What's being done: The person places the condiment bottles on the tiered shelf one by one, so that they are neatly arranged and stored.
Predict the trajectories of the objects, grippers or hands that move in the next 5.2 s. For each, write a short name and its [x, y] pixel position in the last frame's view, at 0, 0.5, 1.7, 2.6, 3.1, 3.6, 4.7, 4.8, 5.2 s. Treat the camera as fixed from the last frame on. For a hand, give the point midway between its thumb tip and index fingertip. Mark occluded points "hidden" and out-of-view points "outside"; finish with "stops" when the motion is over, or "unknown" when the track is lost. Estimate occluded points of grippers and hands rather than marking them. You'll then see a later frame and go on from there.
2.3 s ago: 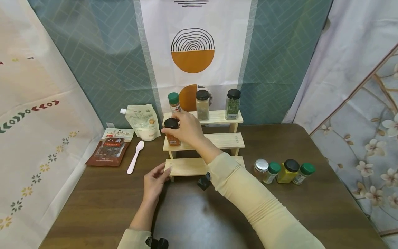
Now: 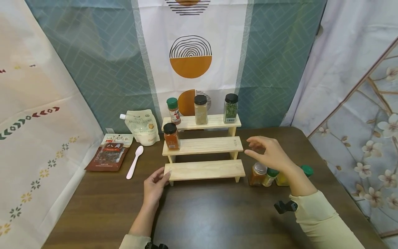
silver-lidded jar of brown spice: [257, 174] [257, 174] [258, 174] [255, 158] [247, 146] [232, 140] [206, 135] [205, 135] [202, 135]
right hand: [245, 147] [256, 156] [255, 171] [254, 152] [245, 140] [229, 133] [201, 127] [200, 127] [197, 127]

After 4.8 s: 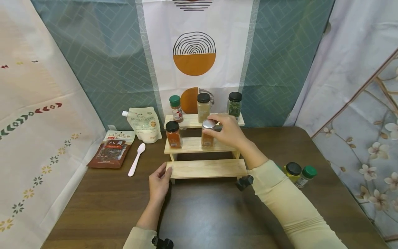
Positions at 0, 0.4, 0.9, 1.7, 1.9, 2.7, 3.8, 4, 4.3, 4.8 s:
green-capped bottle of pale powder: [278, 178] [278, 178] [278, 178] [278, 178] [278, 178] [278, 178] [275, 170] [274, 164] [270, 156] [260, 140]
right hand: [202, 126] [200, 126] [199, 125] [241, 136] [254, 140] [266, 166] [271, 164] [270, 158] [267, 149] [258, 132]

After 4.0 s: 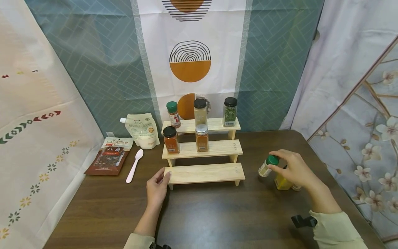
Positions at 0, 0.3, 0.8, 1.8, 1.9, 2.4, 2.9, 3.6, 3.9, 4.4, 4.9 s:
green-capped bottle of pale powder: [268, 166] [264, 158] [255, 143] [234, 138] stops
right hand: [267, 161] [263, 153] [254, 136] [229, 130] [229, 129] [231, 130] [246, 140] [279, 160] [283, 169] [283, 172] [281, 168]

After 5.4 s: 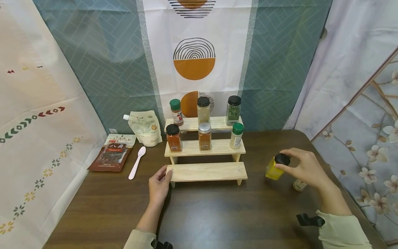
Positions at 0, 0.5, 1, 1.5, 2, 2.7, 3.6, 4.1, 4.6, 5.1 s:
black-lidded jar of yellow spice: [277, 167] [264, 165] [249, 164] [238, 164] [227, 163] [211, 162] [193, 163] stops
right hand: [276, 160] [263, 158] [247, 158] [235, 158] [222, 158] [205, 157] [186, 157] [185, 157] [195, 156] [214, 157]

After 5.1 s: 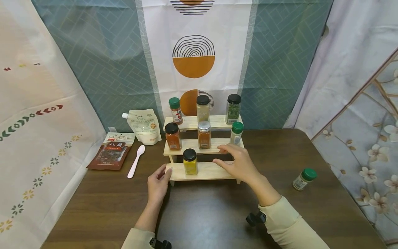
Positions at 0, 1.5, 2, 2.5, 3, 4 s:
green-capped bottle with green label: [304, 179] [304, 179] [304, 179] [304, 180] [301, 178] [270, 162]
right hand: [214, 156] [273, 157] [288, 165] [300, 172] [300, 171] [269, 158]

